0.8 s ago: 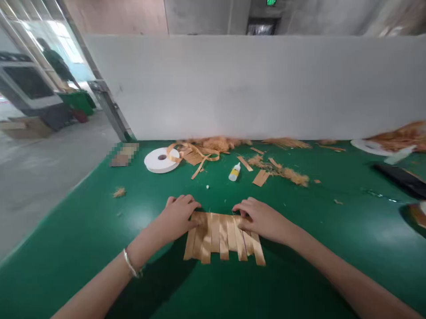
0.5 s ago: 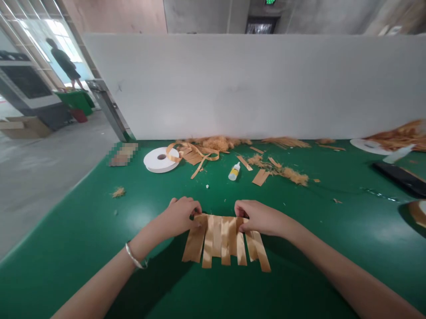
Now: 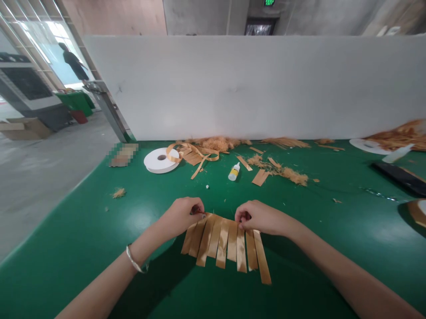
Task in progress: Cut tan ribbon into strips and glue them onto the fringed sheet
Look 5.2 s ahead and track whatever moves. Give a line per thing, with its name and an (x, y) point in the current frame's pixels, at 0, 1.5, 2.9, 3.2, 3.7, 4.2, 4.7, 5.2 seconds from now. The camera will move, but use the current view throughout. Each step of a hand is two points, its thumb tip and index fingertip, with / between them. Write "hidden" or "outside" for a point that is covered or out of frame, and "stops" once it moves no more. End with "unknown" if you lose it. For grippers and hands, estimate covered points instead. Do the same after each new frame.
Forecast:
tan fringed ribbon sheet: (225, 242) (227, 221) (229, 228) (225, 236) (226, 235) (225, 234) (223, 232) (230, 223)
left hand: (203, 214)/(202, 216) (194, 228)/(198, 227) (231, 295)/(233, 262) (197, 257)/(203, 236) (201, 247)/(202, 217) (197, 238)/(199, 207) (208, 178)/(204, 165) (201, 188)/(198, 175)
right hand: (240, 225)/(238, 228) (253, 246)/(248, 246) (225, 197)/(227, 200) (254, 216)/(262, 224) (250, 222)/(256, 224) (248, 206)/(247, 207) (228, 178)/(227, 162) (241, 173)/(231, 171)

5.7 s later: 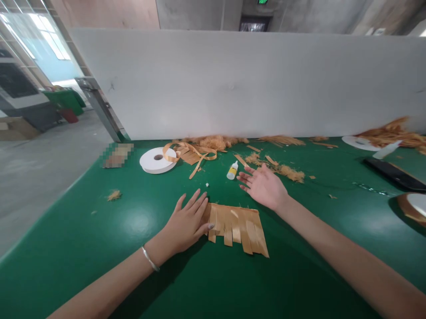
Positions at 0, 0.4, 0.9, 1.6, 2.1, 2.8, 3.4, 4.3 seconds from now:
left hand: (213, 224)/(210, 200) (215, 229)/(211, 204) (226, 237)/(225, 214) (227, 238)/(224, 218) (223, 237)/(218, 220) (219, 237)/(213, 217) (218, 237)/(213, 216) (218, 236)/(212, 221)
right hand: (263, 163)/(240, 167) (244, 202)/(236, 194) (232, 222)/(226, 210) (236, 220)/(231, 211) (240, 220)/(233, 211) (244, 221)/(238, 212) (252, 219)/(246, 213) (280, 223)/(270, 211)

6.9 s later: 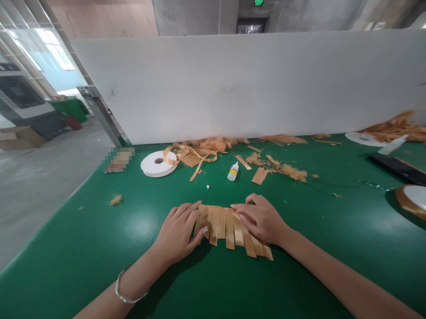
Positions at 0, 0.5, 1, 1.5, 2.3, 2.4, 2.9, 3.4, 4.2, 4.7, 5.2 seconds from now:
left hand: (204, 227)/(203, 215) (221, 263)/(223, 220) (223, 239)/(222, 214) (200, 200)/(197, 204) (199, 202)/(200, 204) (199, 200)/(197, 203) (195, 199)/(197, 204) (197, 202)/(196, 205) (194, 196)/(192, 198) (194, 191)/(193, 199) (234, 236)/(229, 214)
right hand: (241, 212)/(233, 208) (237, 219)/(229, 210) (234, 216)/(226, 207) (233, 218)/(227, 211) (232, 217)/(228, 216) (232, 217)/(228, 216) (233, 216)/(228, 215) (233, 215)/(228, 215) (233, 215)/(227, 213) stops

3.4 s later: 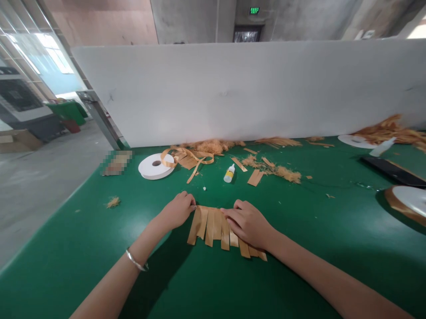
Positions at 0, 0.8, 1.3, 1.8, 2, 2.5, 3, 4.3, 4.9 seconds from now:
tan fringed ribbon sheet: (225, 229) (225, 230) (225, 230) (228, 231) (227, 230) (228, 230) (230, 230) (227, 228) (226, 245)
left hand: (194, 204)/(193, 208) (191, 199)/(189, 201) (191, 194)/(190, 201) (230, 237)/(224, 216) (223, 234)/(216, 214) (215, 229)/(209, 209) (204, 218)/(205, 208) (204, 203)/(203, 201) (198, 220)/(194, 212)
right hand: (228, 217)/(224, 217) (229, 217)/(223, 215) (230, 217)/(222, 213) (229, 218)/(223, 212) (230, 218)/(222, 211) (235, 214)/(229, 214) (265, 221)/(256, 216) (246, 207)/(242, 199) (251, 225)/(244, 207)

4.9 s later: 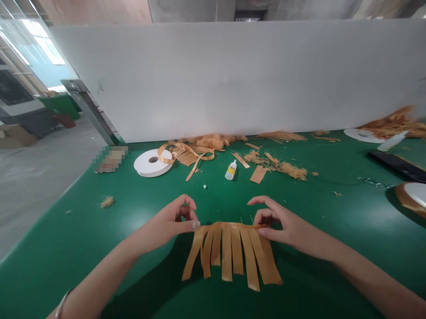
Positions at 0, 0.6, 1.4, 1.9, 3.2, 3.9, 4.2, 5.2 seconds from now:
tan fringed ribbon sheet: (230, 250) (221, 240) (224, 245) (205, 245) (201, 247) (212, 238) stops
left hand: (199, 223)/(194, 214) (186, 224)/(184, 221) (191, 228)/(192, 221) (172, 230)/(177, 227) (176, 233)/(181, 227) (196, 223)/(199, 215) (182, 212)/(182, 208) (228, 185)/(229, 185)
right hand: (257, 228)/(249, 207) (248, 210)/(240, 199) (221, 211)/(218, 197) (218, 206)/(218, 197) (214, 212)/(215, 197) (218, 208)/(214, 198) (226, 210)/(222, 203) (239, 179)/(217, 187)

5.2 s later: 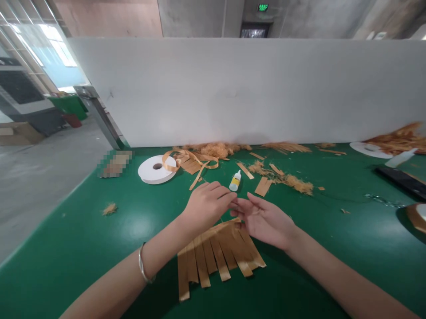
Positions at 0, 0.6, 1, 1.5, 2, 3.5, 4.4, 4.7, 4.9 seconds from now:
long tan ribbon: (190, 157) (190, 157) (190, 157) (190, 157) (189, 155) (249, 136) (246, 160) (257, 163) (259, 166)
left hand: (236, 201)/(236, 199) (209, 178)/(204, 189) (216, 188)/(226, 190) (205, 177)/(197, 189) (176, 172)/(175, 166) (207, 169)/(204, 158) (172, 172)/(170, 166) (166, 174)/(162, 167) (172, 174)/(166, 162)
right hand: (247, 194)/(222, 200) (255, 190)/(229, 191) (243, 198)/(253, 202) (258, 187)/(255, 188) (252, 187)/(265, 202) (272, 132)/(273, 119) (301, 156)/(294, 159) (316, 158)/(306, 160) (318, 159)/(312, 166)

